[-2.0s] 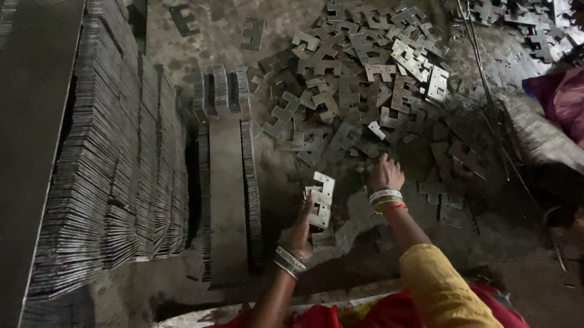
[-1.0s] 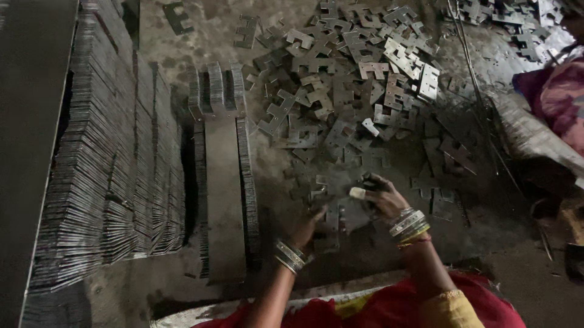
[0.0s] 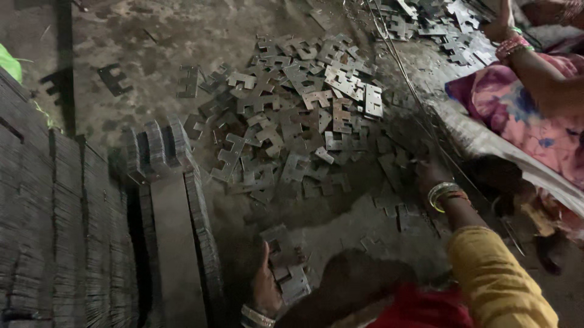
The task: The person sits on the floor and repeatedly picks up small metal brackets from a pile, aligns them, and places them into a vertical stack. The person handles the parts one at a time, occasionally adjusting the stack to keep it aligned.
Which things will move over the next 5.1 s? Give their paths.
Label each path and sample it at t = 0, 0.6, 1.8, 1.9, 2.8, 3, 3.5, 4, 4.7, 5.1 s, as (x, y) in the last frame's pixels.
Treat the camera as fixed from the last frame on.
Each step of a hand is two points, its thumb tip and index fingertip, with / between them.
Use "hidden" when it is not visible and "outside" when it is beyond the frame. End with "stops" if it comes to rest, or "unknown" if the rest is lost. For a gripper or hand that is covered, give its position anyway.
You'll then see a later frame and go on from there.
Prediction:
bunch of E-shaped metal plates: (287, 264) (286, 272) (286, 272) (286, 268) (290, 278) stops
left hand: (256, 252)/(275, 248) (260, 260)/(271, 245) (274, 249)/(292, 250) (273, 251)/(291, 248) (279, 256)/(303, 261) (281, 256)/(295, 251) (278, 255)/(296, 261) (285, 267)/(298, 262) (295, 267)/(302, 259) (296, 269)/(303, 263)
right hand: (421, 171)/(428, 153) (402, 176)/(414, 173) (374, 199)/(367, 184) (369, 203)/(360, 184) (355, 210)/(368, 199) (356, 211)/(366, 206) (416, 222)/(415, 206) (450, 211)/(455, 207) (419, 218)/(421, 211) (387, 233)/(393, 230)

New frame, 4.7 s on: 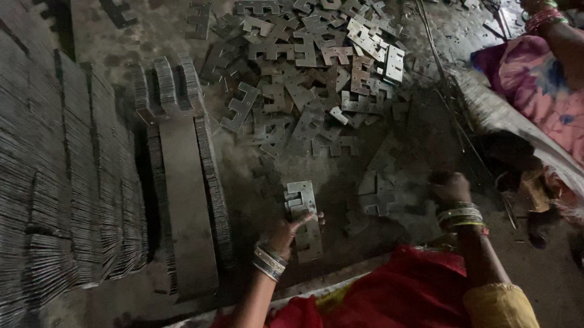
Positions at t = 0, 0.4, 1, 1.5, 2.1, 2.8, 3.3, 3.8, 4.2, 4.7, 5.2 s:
bunch of E-shaped metal plates: (304, 221) (302, 223) (303, 221) (303, 222) (305, 223) (301, 222) (302, 222) (316, 220) (303, 220) stops
left hand: (305, 217)/(312, 211) (308, 218)/(314, 214) (308, 217)/(313, 213) (308, 217)/(313, 212) (306, 219)/(312, 217) (305, 218)/(311, 213) (307, 228)/(313, 216) (307, 224)/(317, 216) (302, 207)/(314, 207) stops
right hand: (427, 181)/(429, 175) (392, 194)/(398, 192) (387, 200)/(396, 186) (376, 190)/(386, 181) (358, 196)/(365, 183) (401, 177)/(392, 155) (409, 181)/(401, 175) (367, 193)/(370, 190) (365, 194)/(370, 187) (356, 195)/(359, 163) (352, 181)/(365, 180)

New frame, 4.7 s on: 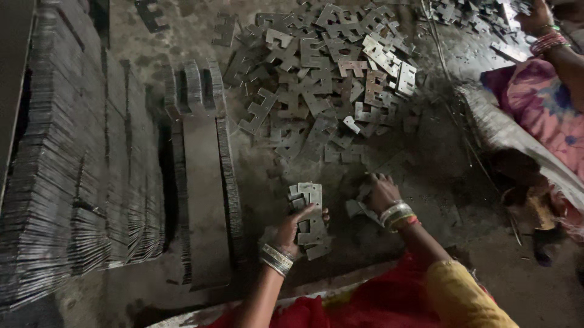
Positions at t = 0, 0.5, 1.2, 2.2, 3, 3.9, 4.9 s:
bunch of E-shaped metal plates: (311, 220) (312, 221) (310, 222) (301, 217) (232, 202) (244, 201) (291, 211)
left hand: (308, 206)/(321, 207) (309, 207)/(320, 209) (301, 210)/(313, 216) (294, 201)/(301, 198) (220, 186)/(225, 176) (237, 186)/(241, 177) (293, 198)/(291, 190)
right hand: (364, 201)/(369, 170) (361, 185)/(373, 186) (406, 180)/(398, 156) (368, 231)/(380, 209) (368, 204)/(370, 198) (287, 185)/(299, 173) (355, 238)/(390, 221)

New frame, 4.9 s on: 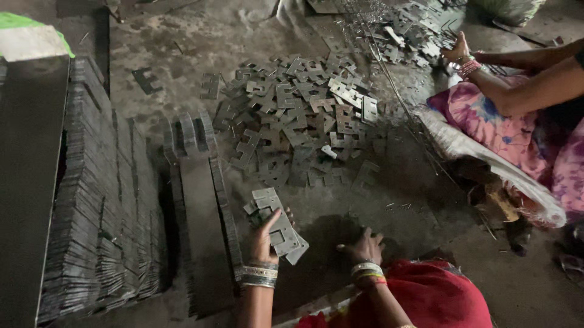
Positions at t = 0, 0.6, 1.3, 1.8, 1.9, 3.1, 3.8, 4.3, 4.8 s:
bunch of E-shaped metal plates: (276, 225) (279, 226) (286, 223) (303, 256) (298, 254) (284, 237) (290, 228) (185, 162) (188, 161)
E-shaped metal plate: (351, 235) (340, 242) hidden hidden hidden hidden hidden hidden hidden
left hand: (277, 213)/(275, 207) (280, 215)/(279, 209) (293, 233)/(289, 225) (302, 262)/(296, 248) (301, 260)/(282, 245) (248, 219)/(271, 211) (229, 209)/(233, 199) (201, 241)/(203, 218) (203, 223)/(203, 213)
right hand: (340, 247)/(368, 227) (341, 241)/(349, 238) (357, 159)/(364, 144) (315, 262)/(309, 243) (317, 257)/(308, 239) (302, 246)/(311, 210) (290, 229)/(287, 213) (201, 165)/(201, 130) (242, 149)/(246, 122)

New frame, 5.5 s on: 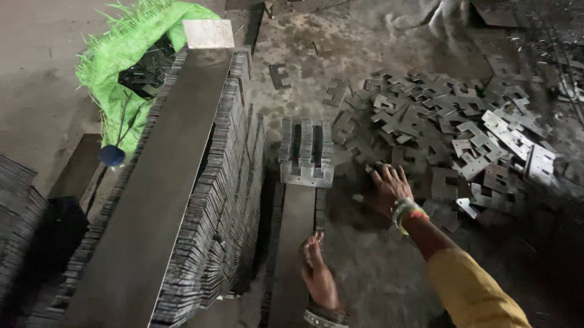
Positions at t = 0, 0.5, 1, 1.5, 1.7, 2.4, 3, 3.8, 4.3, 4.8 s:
long metal wire tongs: outside outside outside outside outside (526, 215) (464, 189) (494, 273) (522, 307) (420, 221)
left hand: (309, 244)/(311, 232) (316, 236)/(323, 233) (344, 244)/(351, 244) (334, 248)/(344, 253) (350, 247)/(354, 256) (371, 251)/(370, 250) (390, 326)/(381, 322) (371, 327)/(362, 324) outside outside/(366, 308)
right hand: (356, 197)/(370, 167) (394, 259)/(397, 225) (564, 320)/(579, 300) outside outside outside (477, 241)/(484, 239) outside/(517, 316) outside (436, 275)/(446, 261)

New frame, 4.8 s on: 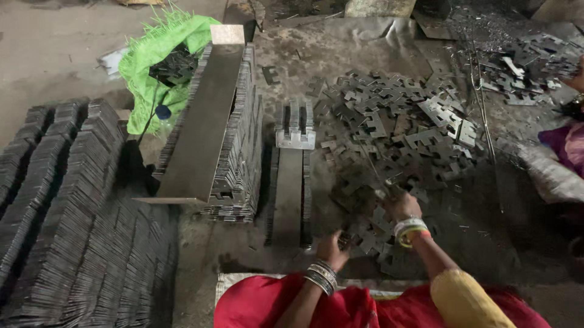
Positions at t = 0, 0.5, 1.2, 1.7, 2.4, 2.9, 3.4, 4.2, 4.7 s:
long metal wire tongs: (376, 175) (449, 215) (427, 238) (491, 202) (486, 158) stops
small bunch of E-shaped metal plates: hidden hidden hidden (348, 207) (353, 195) (376, 216) (359, 247) (331, 233) (339, 231)
rusty E-shaped metal plate: hidden hidden hidden hidden (409, 214) (410, 226) (385, 242) hidden hidden
left hand: (353, 244)/(340, 231) (351, 241)/(343, 241) (352, 242)/(344, 239) (350, 232)/(348, 215) (352, 210)/(357, 200) (368, 215)/(357, 210) (354, 230)/(361, 238) (335, 232)/(325, 222) (337, 237)/(341, 221)
right hand: (383, 198)/(390, 192) (485, 243)/(487, 227) (477, 287)/(474, 282) (521, 260)/(533, 243) (415, 231)/(405, 216) (429, 232)/(423, 224) (399, 256)/(396, 240) (377, 246)/(367, 229) (388, 216)/(388, 200)

